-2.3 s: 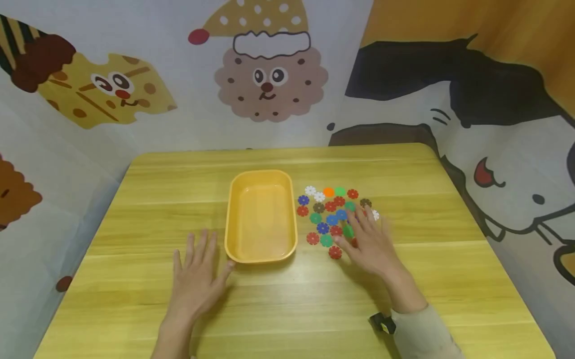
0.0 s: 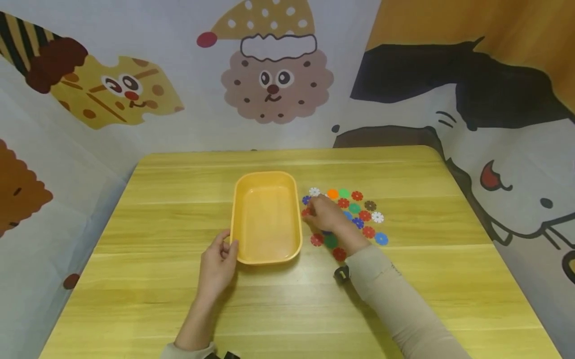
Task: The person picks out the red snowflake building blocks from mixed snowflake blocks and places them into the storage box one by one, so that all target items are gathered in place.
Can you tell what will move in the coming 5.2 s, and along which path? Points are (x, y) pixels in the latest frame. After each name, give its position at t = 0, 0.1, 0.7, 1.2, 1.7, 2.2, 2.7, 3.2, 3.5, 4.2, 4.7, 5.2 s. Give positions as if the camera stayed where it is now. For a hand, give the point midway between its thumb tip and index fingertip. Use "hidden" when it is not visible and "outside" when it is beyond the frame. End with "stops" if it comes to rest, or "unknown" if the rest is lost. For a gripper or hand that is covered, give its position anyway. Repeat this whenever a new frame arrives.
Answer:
red snowflake block: (306, 213) (306, 213) (307, 213) (308, 192) (293, 192) (277, 195) (263, 200) (258, 202) stops
right hand: (307, 217) (307, 218) (304, 222) (306, 194) (290, 193) (273, 198) (261, 202) (268, 194) (281, 193) (309, 217) (317, 242) (319, 244)

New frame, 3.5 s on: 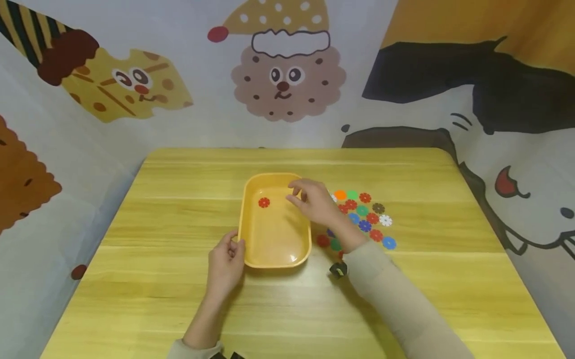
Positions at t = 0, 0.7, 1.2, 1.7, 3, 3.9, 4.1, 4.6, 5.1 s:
red snowflake block: (323, 240) (323, 240) (323, 240) (322, 241) (312, 199) (273, 202) (267, 207) (266, 212) (262, 213)
right hand: (288, 192) (315, 218) (322, 243) (325, 246) (309, 201) (271, 205) (266, 210) (264, 214) (263, 201)

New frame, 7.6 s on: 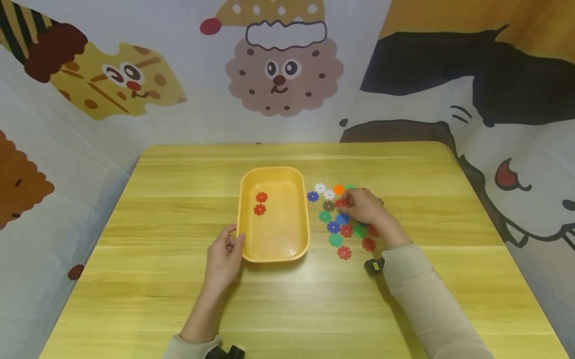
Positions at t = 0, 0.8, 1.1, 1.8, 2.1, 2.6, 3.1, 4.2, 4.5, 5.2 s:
red snowflake block: (341, 204) (340, 204) (340, 203) (326, 192) (315, 191) (292, 200) (276, 203) (264, 219) stops
right hand: (341, 206) (340, 206) (337, 207) (324, 195) (313, 194) (290, 202) (274, 205) (262, 223) (262, 221) (274, 210)

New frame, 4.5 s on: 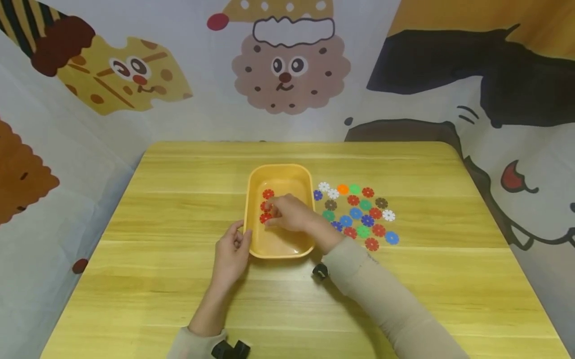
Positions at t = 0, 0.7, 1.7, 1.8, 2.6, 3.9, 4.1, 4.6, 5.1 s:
red snowflake block: (353, 200) (353, 200) hidden hidden (354, 199) (344, 194) (337, 189) (311, 193) (284, 203)
right hand: (265, 219) (278, 207) (327, 192) (333, 193) (355, 202) (343, 196) (336, 192) (310, 196) (283, 206)

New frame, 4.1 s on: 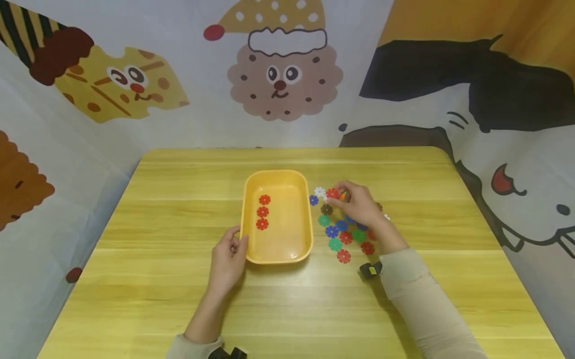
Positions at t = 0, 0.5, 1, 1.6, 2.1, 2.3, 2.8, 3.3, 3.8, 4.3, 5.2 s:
red snowflake block: (332, 193) (307, 197) (280, 208) (262, 236) stops
right hand: (332, 196) (306, 201) (279, 211) (262, 239) (284, 211) (300, 201) (327, 192) (343, 190) (360, 193) (366, 197) (358, 192)

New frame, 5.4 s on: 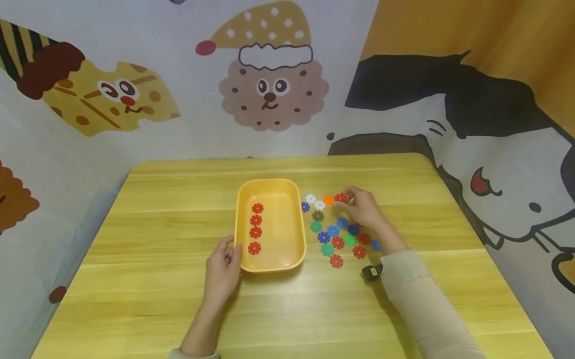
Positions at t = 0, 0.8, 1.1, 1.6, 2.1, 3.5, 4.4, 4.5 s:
red snowflake block: (341, 198) (313, 203) (301, 207) (281, 215) (263, 233) (255, 260) stops
right hand: (340, 199) (311, 206) (300, 209) (279, 217) (260, 238) (320, 219) (340, 241) (338, 243)

